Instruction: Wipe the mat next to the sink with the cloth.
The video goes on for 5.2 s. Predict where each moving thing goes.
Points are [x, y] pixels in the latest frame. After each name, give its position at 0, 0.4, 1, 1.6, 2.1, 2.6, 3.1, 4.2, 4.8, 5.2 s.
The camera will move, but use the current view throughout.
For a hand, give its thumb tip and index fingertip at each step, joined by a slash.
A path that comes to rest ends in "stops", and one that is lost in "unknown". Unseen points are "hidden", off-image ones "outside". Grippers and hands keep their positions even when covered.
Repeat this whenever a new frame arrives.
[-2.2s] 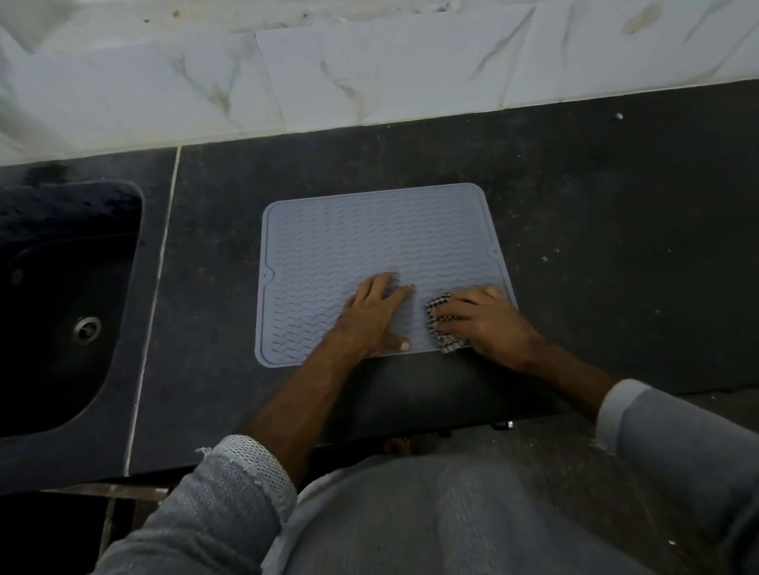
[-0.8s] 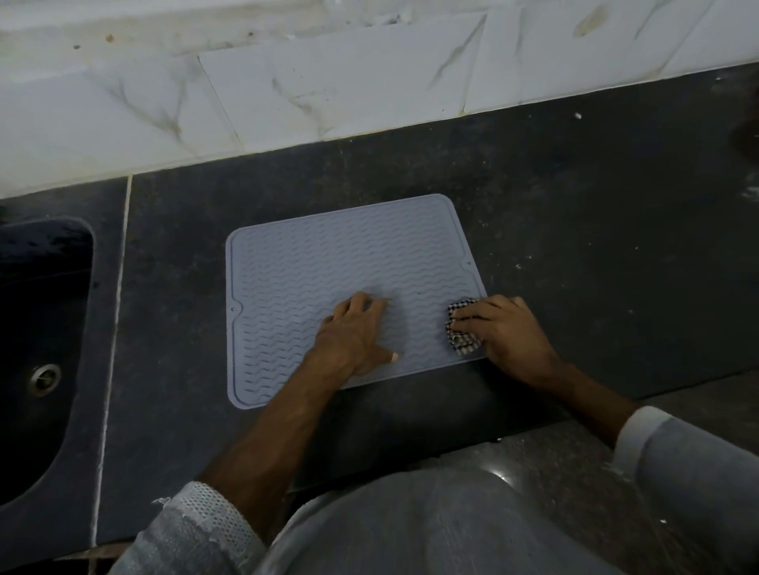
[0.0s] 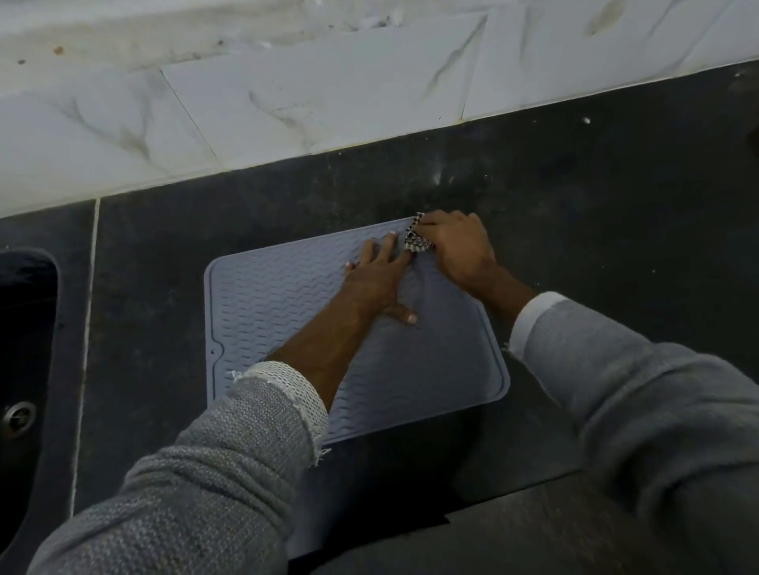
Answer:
black and white checkered cloth: [419, 235] [427, 241] [435, 272] [453, 319] [441, 306] [440, 313] [457, 366] [241, 286] [211, 307] [209, 309]
left hand: [415, 325]/[410, 246] [416, 323]/[411, 243] [412, 322]/[411, 241] [416, 319]/[413, 248] [414, 379]/[411, 301] [415, 379]/[411, 301] [414, 378]/[410, 302] [217, 357]/[195, 291] [221, 359]/[163, 281] [221, 357]/[168, 282]
right hand: [425, 247]/[416, 230] [437, 253]/[426, 234] [444, 288]/[436, 266] [464, 332]/[448, 306] [446, 320]/[436, 299] [459, 331]/[441, 304] [477, 391]/[454, 362] [262, 291]/[240, 274] [224, 317]/[202, 297] [216, 320]/[203, 302]

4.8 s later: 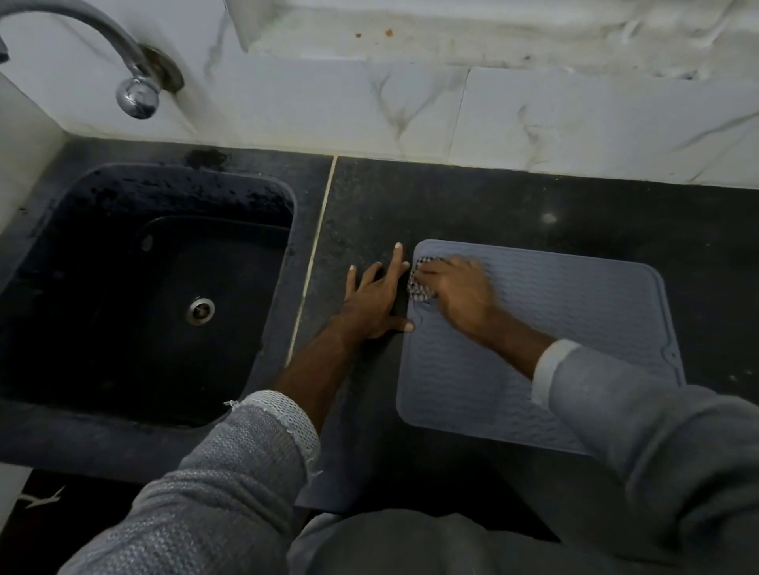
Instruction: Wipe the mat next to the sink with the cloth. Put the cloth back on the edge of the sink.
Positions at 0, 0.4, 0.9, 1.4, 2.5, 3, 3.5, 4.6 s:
black and white checkered cloth: [422, 280] [421, 281] [427, 309] [421, 332] [417, 407] [403, 319] [299, 255] [99, 162]
left hand: [417, 328]/[396, 245] [417, 326]/[398, 247] [413, 343]/[412, 271] [406, 381]/[411, 289] [413, 349]/[408, 294] [359, 335]/[332, 277] [247, 324]/[190, 270] [31, 215]/outside
right hand: [432, 292]/[415, 269] [426, 293]/[414, 273] [431, 326]/[420, 304] [424, 352]/[413, 325] [438, 430]/[410, 411] [434, 344]/[398, 321] [330, 262]/[283, 254] [83, 153]/[61, 142]

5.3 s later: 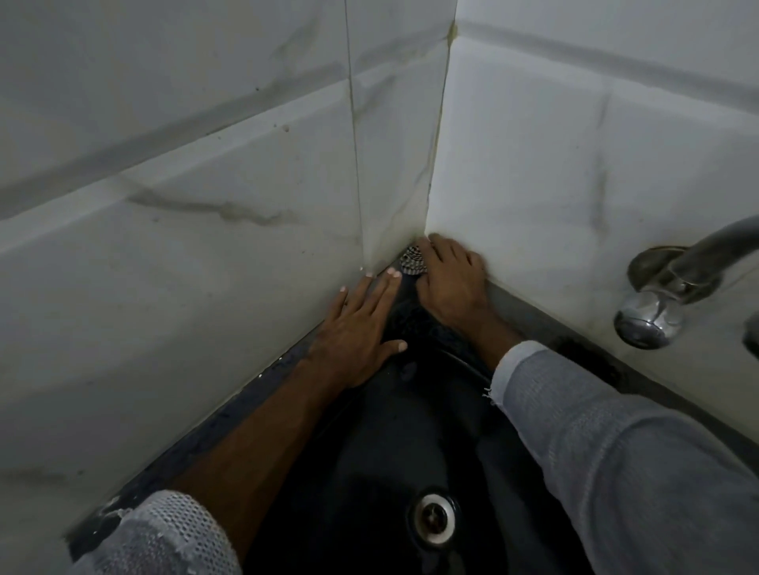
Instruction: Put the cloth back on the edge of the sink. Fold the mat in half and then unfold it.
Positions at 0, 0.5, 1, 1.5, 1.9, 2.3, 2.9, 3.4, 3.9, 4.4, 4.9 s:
black and white checkered cloth: [414, 260] [430, 257] stops
left hand: [407, 335]/[393, 269] [425, 363]/[403, 287] outside outside outside outside outside unknown
right hand: [427, 281]/[423, 245] [447, 304]/[446, 261] outside unknown

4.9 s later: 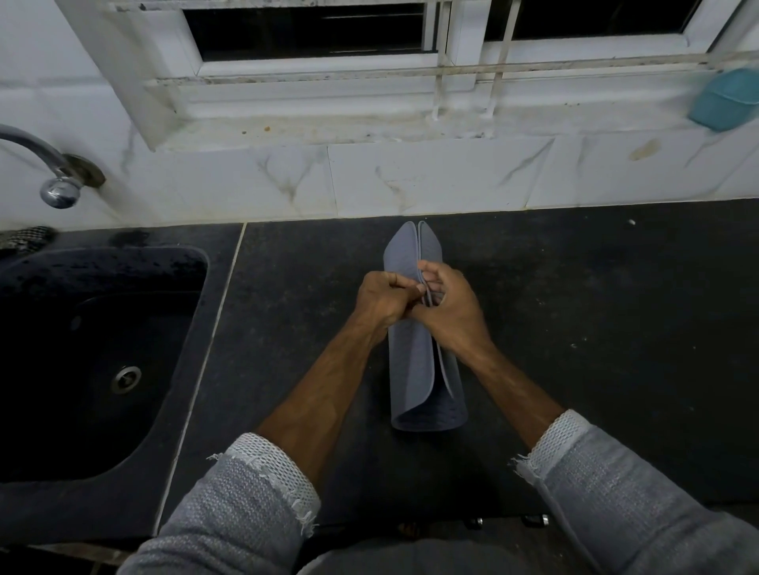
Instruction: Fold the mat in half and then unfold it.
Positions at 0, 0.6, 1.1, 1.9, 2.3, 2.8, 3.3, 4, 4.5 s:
grey silicone drying mat: [422, 344] [420, 325] [305, 294] [286, 327] [278, 331] [274, 342] [281, 346] stops
left hand: [420, 288]/[420, 291] [381, 256]/[384, 256] [219, 239]/[228, 231] [198, 312]/[209, 308] [216, 395]/[227, 391] [238, 440]/[232, 395] [284, 446]/[263, 372] [283, 443]/[264, 371] [259, 276]/[221, 227]
right hand: [411, 307]/[419, 264] [400, 268]/[404, 238] [261, 249]/[253, 222] [261, 283]/[250, 272] [261, 237]/[255, 228] [298, 304]/[300, 289] [303, 336]/[308, 303] [302, 335]/[306, 302] [332, 233]/[347, 208]

